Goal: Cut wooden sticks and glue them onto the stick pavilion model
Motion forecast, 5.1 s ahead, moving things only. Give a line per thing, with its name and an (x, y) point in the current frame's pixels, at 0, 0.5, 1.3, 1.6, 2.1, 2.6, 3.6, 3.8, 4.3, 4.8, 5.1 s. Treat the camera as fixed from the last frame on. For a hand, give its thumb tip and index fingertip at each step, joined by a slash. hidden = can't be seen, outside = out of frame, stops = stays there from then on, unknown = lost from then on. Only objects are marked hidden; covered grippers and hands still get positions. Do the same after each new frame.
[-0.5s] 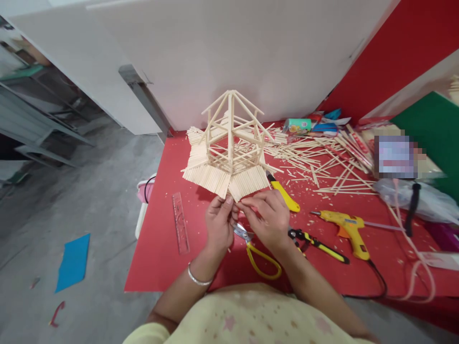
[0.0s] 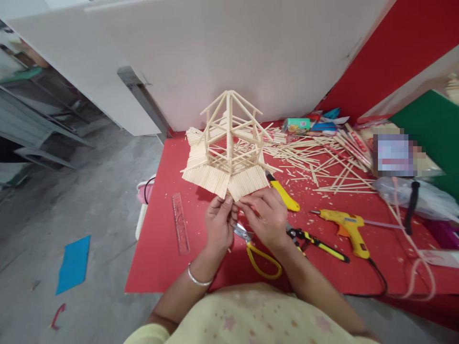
left hand: (233, 197)/(230, 201) (232, 198)/(230, 201) (231, 198)/(230, 202) (231, 198)/(230, 201) (231, 198)/(230, 202) (231, 198)/(230, 202) (233, 199)/(231, 202) (233, 198)/(231, 203) (232, 199)/(231, 205) (225, 206)/(228, 194) (226, 207)/(226, 193)
right hand: (243, 203)/(241, 202) (242, 203)/(239, 199) (242, 204)/(235, 198) (243, 204)/(235, 197) (241, 204)/(238, 196) (241, 204)/(238, 196) (243, 205)/(241, 208) (241, 206)/(242, 209) (241, 208)/(239, 212) (241, 206)/(237, 199) (240, 206)/(236, 200)

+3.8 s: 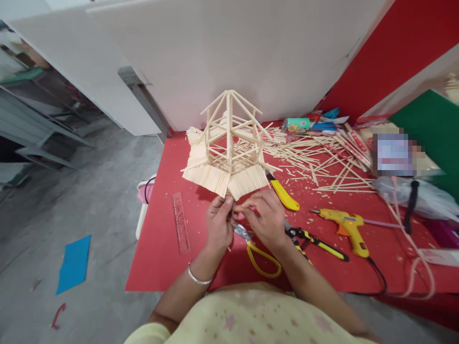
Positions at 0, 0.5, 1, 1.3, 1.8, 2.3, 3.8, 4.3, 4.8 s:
left hand: (233, 197)/(231, 202) (232, 198)/(231, 204) (225, 205)/(228, 193) (226, 206)/(227, 192) (226, 206)/(227, 191) (227, 205)/(228, 191) (231, 209)/(228, 183) (230, 208)/(228, 184) (229, 208)/(222, 180)
right hand: (241, 205)/(243, 208) (241, 207)/(239, 210) (241, 205)/(237, 198) (240, 205)/(236, 199) (241, 206)/(236, 199) (242, 204)/(237, 198) (241, 202)/(241, 196) (240, 204)/(240, 200) (239, 205)/(237, 201)

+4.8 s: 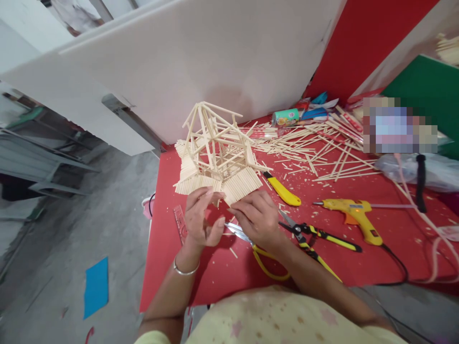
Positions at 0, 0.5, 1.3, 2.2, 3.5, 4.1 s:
left hand: (223, 218)/(212, 191) (206, 200)/(195, 184) (207, 214)/(212, 221) (226, 210)/(223, 202) stops
right hand: (235, 211)/(231, 208) (234, 211)/(232, 208) (233, 209)/(234, 208) (234, 211)/(231, 208) (233, 211)/(228, 199) (232, 210)/(225, 198)

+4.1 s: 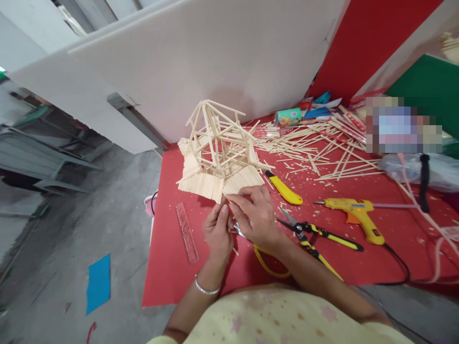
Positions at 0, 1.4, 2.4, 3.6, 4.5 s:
left hand: (227, 207)/(225, 199) (227, 208)/(225, 199) (231, 209)/(226, 199) (233, 211)/(229, 205) (221, 225)/(223, 227)
right hand: (234, 207)/(227, 196) (232, 207)/(224, 194) (238, 206)/(227, 191) (242, 207)/(235, 194) (254, 218)/(258, 215)

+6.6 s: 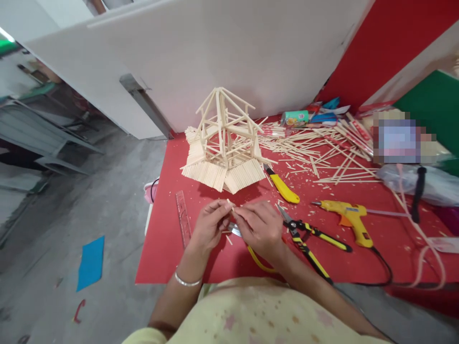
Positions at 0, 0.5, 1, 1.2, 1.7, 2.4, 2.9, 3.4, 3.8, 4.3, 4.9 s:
short wooden stick: (230, 204) (228, 190) (228, 190) (228, 189) (234, 209) (241, 219) hidden hidden hidden hidden hidden
short wooden stick: hidden hidden hidden hidden hidden hidden hidden (272, 209) (259, 206) (236, 199) (255, 206)
left hand: (231, 203)/(230, 207) (227, 193)/(225, 196) (228, 191)/(224, 197) (229, 191)/(224, 197) (228, 208)/(227, 211) (226, 240)/(227, 247) (241, 222)/(241, 224) (266, 210)/(267, 212) (263, 218)/(265, 223) (237, 205)/(241, 207) (260, 210)/(259, 212)
right hand: (239, 215)/(235, 211) (235, 202)/(232, 196) (235, 200)/(232, 195) (235, 200)/(232, 195) (242, 214)/(241, 213) (253, 219)/(253, 219) (296, 215)/(296, 213) (298, 221)/(294, 221) (272, 217)/(264, 216) (243, 218)/(238, 211) (331, 228)/(332, 221)

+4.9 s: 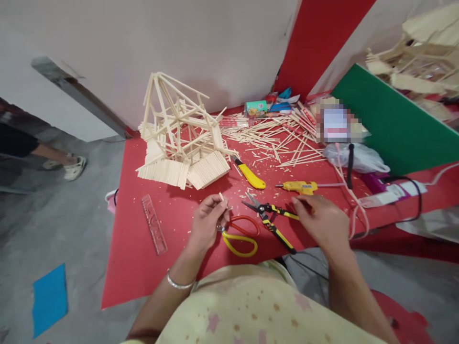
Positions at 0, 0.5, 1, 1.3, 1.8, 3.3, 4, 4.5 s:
black and yellow snips: (263, 210) (263, 211) (252, 219) (248, 219) (247, 223) (248, 214) (242, 219) (246, 219)
short wooden stick: (222, 198) (223, 201) (235, 211) (232, 214) (235, 217) (236, 212) (232, 211) (232, 212)
left hand: (226, 201)/(226, 203) (226, 203)/(226, 203) (242, 210)/(240, 212) (241, 214)/(242, 217) (244, 216)/(243, 220) (237, 213)/(237, 213) (237, 213)/(238, 215) (237, 214)/(239, 216)
right hand: (290, 205)/(291, 199) (279, 229)/(280, 205) (263, 238)/(256, 218) (261, 238)/(254, 218) (263, 245)/(256, 227) (270, 234)/(268, 219) (261, 240)/(252, 220) (263, 240)/(255, 221)

